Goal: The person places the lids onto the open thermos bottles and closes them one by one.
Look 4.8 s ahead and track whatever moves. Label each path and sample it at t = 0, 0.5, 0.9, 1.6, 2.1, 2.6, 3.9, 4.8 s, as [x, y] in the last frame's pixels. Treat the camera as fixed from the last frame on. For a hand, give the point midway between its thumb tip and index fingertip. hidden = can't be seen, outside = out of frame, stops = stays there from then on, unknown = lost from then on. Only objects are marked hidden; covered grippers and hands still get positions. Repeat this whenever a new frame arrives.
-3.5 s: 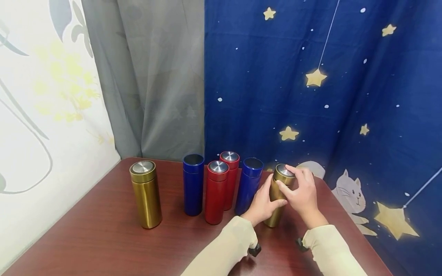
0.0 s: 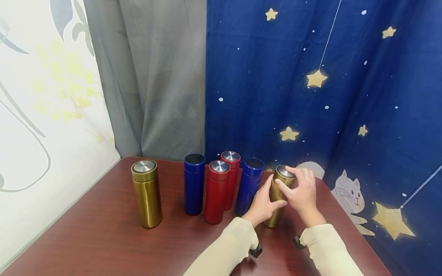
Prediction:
right hand: [278, 175] [280, 173] [284, 175] [280, 176] [283, 170] [289, 171] [281, 173] [279, 174]

